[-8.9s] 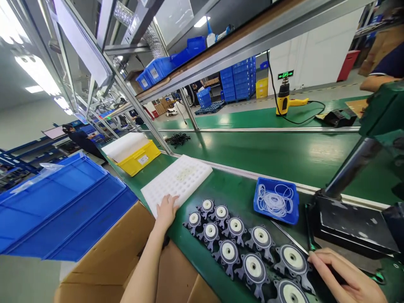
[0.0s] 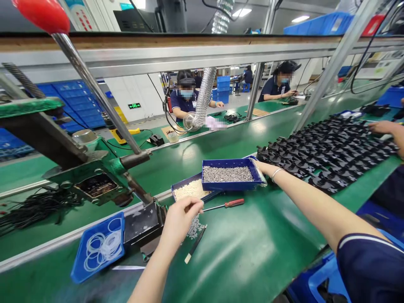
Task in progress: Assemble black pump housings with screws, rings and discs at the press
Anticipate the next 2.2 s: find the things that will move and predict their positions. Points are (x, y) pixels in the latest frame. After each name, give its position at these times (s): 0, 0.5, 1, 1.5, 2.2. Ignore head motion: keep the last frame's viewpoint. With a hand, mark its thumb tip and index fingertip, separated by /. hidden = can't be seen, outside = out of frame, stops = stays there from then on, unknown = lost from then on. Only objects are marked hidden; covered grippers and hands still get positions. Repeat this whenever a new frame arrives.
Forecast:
small white-tipped stick: hidden hidden (241, 182) (176, 277) (173, 299)

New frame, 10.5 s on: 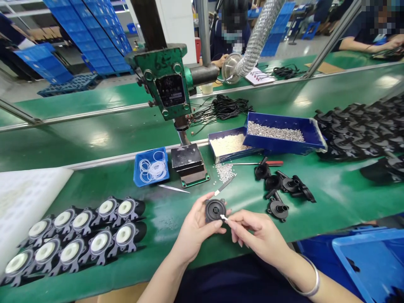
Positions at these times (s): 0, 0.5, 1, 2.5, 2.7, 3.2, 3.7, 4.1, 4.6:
black pump cover with spout: (215, 211) (215, 212) (213, 211) (209, 239) (221, 219) (215, 201) (184, 198) (190, 210) (192, 212)
black pump housing with white disc: (125, 236) (125, 236) (125, 236) (125, 236) (125, 236) (183, 225) (191, 216) (182, 222) (185, 223)
left hand: (222, 222)/(214, 195) (219, 223)/(212, 196) (217, 223)/(211, 198) (178, 249)/(164, 219) (142, 249)/(130, 222) (197, 238)/(182, 202) (199, 229)/(180, 194) (200, 230)/(179, 194) (201, 231)/(193, 207)
right hand: (231, 225)/(231, 234) (226, 223)/(228, 233) (225, 222)/(229, 237) (215, 230)/(204, 226) (226, 214)/(216, 212) (219, 197)/(217, 196) (185, 199)/(194, 196) (186, 216)/(188, 211) (189, 213)/(198, 210)

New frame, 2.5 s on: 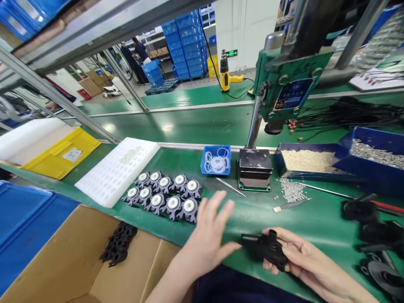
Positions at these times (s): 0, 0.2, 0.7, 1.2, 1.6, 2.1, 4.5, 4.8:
black pump cover with spout: (270, 249) (285, 237) (287, 214) (252, 197) (249, 210) (250, 213) (266, 219) (266, 217)
black pump housing with white disc: (189, 208) (189, 208) (241, 221) (248, 217) (242, 218) (244, 221) (267, 230) (268, 229)
left hand: (233, 240)/(232, 206) (198, 221)/(199, 196) (249, 241)/(244, 200) (253, 233)/(239, 191) (254, 235)/(239, 191) (255, 236)/(252, 209) (278, 227)/(272, 203) (275, 216)/(270, 201)
right hand: (282, 243)/(263, 233) (296, 235)/(276, 226) (295, 212)/(288, 210) (253, 198)/(260, 199) (247, 214)/(249, 210) (247, 213)/(258, 215) (354, 147)/(356, 144) (362, 143)/(362, 145)

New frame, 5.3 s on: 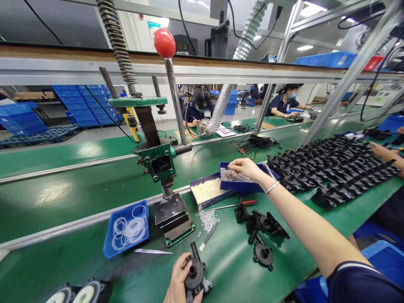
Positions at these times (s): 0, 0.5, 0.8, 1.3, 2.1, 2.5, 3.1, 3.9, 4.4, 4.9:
small silver screws: (230, 168) (186, 245) (184, 248) (197, 264) (199, 262) (193, 252) (186, 260) (202, 246) (198, 288) (208, 288)
left hand: (198, 284)/(192, 260) (191, 251)/(186, 234) (184, 256)/(184, 245) (183, 280)/(183, 285) (180, 287)/(185, 284) (181, 290)/(186, 283) (180, 289)/(179, 272) (184, 250)/(186, 259) (182, 250)/(185, 249) (192, 252)/(197, 256)
right hand: (226, 166)/(228, 170) (191, 247)/(188, 250) (189, 247)/(185, 251) (204, 265)/(198, 268) (207, 264)/(199, 266) (202, 257)/(193, 256) (197, 252)/(196, 264) (209, 249)/(203, 252) (210, 286)/(198, 294) (219, 285)/(207, 294)

